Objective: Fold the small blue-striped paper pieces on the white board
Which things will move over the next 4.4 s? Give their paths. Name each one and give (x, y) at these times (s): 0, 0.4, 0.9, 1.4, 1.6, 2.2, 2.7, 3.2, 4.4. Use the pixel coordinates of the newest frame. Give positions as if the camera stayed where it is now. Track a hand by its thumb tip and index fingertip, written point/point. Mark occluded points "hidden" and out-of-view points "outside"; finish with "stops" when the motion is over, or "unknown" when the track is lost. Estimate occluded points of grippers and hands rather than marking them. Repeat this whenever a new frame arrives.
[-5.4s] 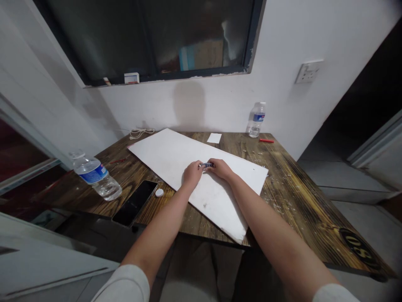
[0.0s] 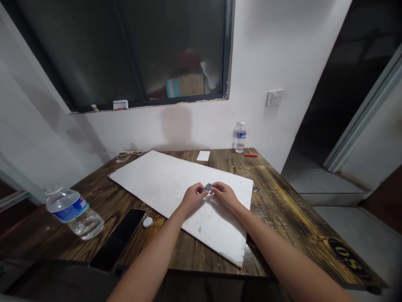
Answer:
main stack of blue-striped paper pieces: (208, 187) (208, 189) (211, 191) (196, 178) (201, 181) (211, 181) (217, 181) (215, 181) (213, 181)
left hand: (209, 191)/(204, 194) (210, 194)/(208, 195) (214, 193)/(213, 197) (201, 180)/(202, 181) (206, 183)/(206, 184) (212, 183)/(210, 187) (217, 185)/(219, 189) (219, 185)/(218, 189) (217, 183)/(216, 187)
right hand: (210, 189)/(210, 191) (209, 192)/(210, 191) (212, 192)/(211, 191) (220, 181)/(220, 178) (223, 174)/(218, 184) (214, 184)/(214, 182) (216, 182)/(220, 184) stops

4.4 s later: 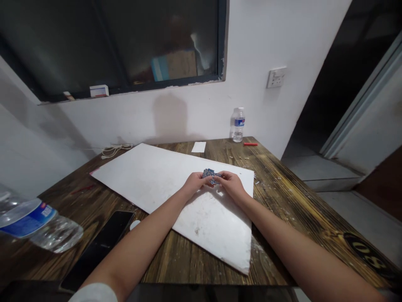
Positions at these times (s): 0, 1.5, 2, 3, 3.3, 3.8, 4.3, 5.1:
right hand: (213, 177)/(215, 179) (227, 176)/(230, 179) (226, 178)/(228, 180) (218, 175)/(220, 175) (218, 177)/(220, 177) (218, 176)/(219, 177) (219, 174)/(218, 173) (219, 174)/(219, 172)

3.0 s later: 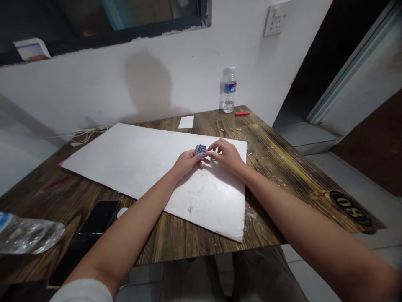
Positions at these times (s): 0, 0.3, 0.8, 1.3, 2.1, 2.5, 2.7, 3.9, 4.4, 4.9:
main stack of blue-striped paper pieces: (201, 150) (202, 152) (202, 152) (202, 151) (200, 151) (200, 151) (200, 151) (198, 150) (190, 146) (201, 155)
small bunch of blue-striped paper pieces: hidden hidden hidden hidden hidden hidden hidden (209, 152) (206, 180) (205, 182)
left hand: (205, 154)/(207, 157) (207, 157)/(207, 159) (206, 156)/(207, 158) (206, 154)/(207, 157) (206, 154)/(207, 158) (205, 154)/(206, 157) (206, 154)/(207, 157) (205, 152)/(205, 156) (198, 146)/(198, 149) (207, 159)/(206, 161)
right hand: (207, 152)/(209, 152) (207, 154)/(209, 154) (206, 152)/(207, 153) (208, 150)/(206, 150) (207, 150)/(207, 149) (206, 151)/(208, 151) (206, 151)/(208, 152) (209, 150)/(210, 151) (203, 174)/(202, 172) (203, 157)/(207, 155)

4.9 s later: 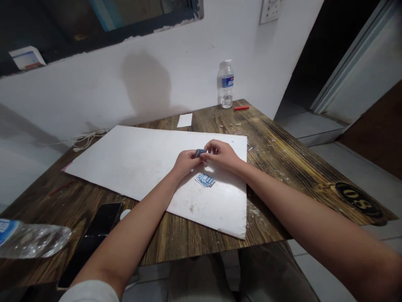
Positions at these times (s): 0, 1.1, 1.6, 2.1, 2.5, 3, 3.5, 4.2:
main stack of blue-striped paper pieces: (200, 154) (201, 149) (202, 148) (201, 148) (201, 146) (199, 147) (199, 147) (197, 145)
left hand: (206, 157)/(206, 159) (205, 152)/(206, 155) (204, 152)/(206, 156) (204, 152)/(206, 154) (203, 150)/(205, 154) (203, 151)/(204, 154) (203, 151)/(203, 154) (201, 149)/(201, 152)
right hand: (202, 155)/(206, 153) (205, 149)/(203, 144) (205, 149)/(204, 145) (206, 147)/(207, 145) (208, 146)/(208, 143) (205, 149)/(206, 146) (205, 148)/(208, 146) (207, 146)/(207, 141)

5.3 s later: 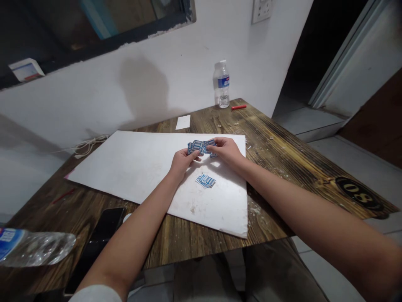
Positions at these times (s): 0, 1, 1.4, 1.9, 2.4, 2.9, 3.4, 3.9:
main stack of blue-striped paper pieces: (195, 148) (189, 145) (189, 145) (189, 145) (192, 146) (197, 151) (204, 151) (201, 152)
small bunch of dark blue-striped paper pieces: (210, 147) (207, 149) (216, 161) (212, 169) (218, 171) stops
left hand: (200, 151)/(200, 154) (196, 147)/(196, 147) (196, 147)/(196, 147) (196, 147)/(196, 147) (198, 149)/(198, 148) (204, 154)/(201, 158) (206, 156)/(207, 158) (206, 156)/(205, 160)
right hand: (206, 148)/(206, 145) (204, 149)/(206, 150) (216, 164)/(219, 165) (212, 174)/(209, 171) (214, 172)/(214, 168) (201, 153)/(204, 150) (207, 151)/(204, 151) (205, 153)/(203, 148)

